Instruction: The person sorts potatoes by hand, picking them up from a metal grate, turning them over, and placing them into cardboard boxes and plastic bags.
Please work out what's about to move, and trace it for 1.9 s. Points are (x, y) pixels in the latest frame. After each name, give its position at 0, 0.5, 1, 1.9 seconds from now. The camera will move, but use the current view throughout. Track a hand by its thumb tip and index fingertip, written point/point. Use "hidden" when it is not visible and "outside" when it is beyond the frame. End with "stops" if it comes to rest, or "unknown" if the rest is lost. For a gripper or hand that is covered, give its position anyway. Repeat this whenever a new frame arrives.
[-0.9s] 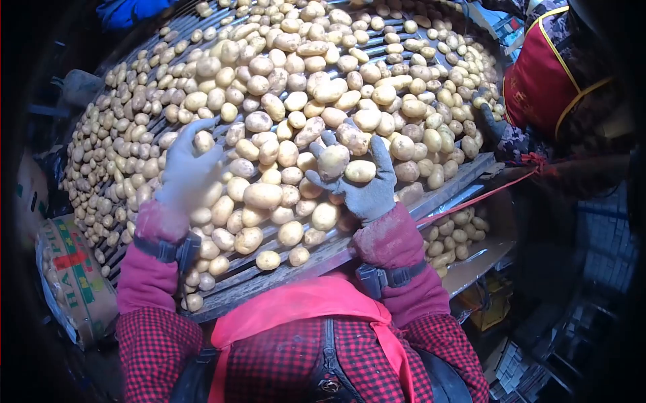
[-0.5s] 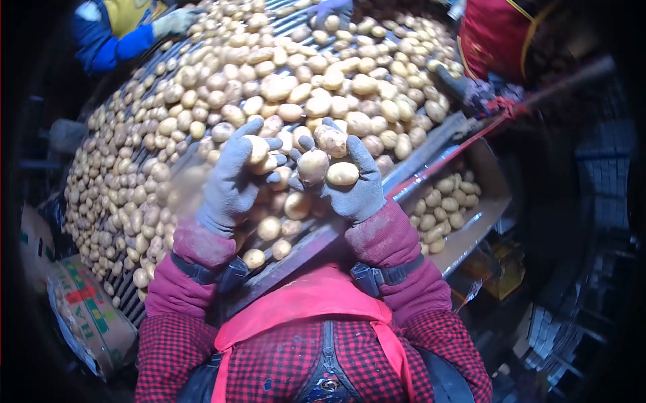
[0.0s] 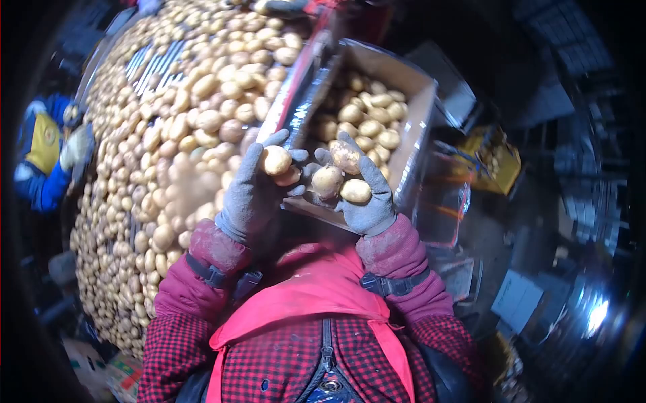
handful of three potatoes: (341, 176) (436, 241) (469, 295) hidden
handful of two potatoes: (280, 165) (424, 223) (455, 276) hidden
left hand: (256, 143)/(286, 135) (429, 211)/(433, 206) (461, 271)/(463, 267) (425, 260)/(433, 236)
right hand: (358, 163)/(339, 138) (448, 238)/(443, 219) (475, 296)/(475, 282) (476, 209)/(469, 190)

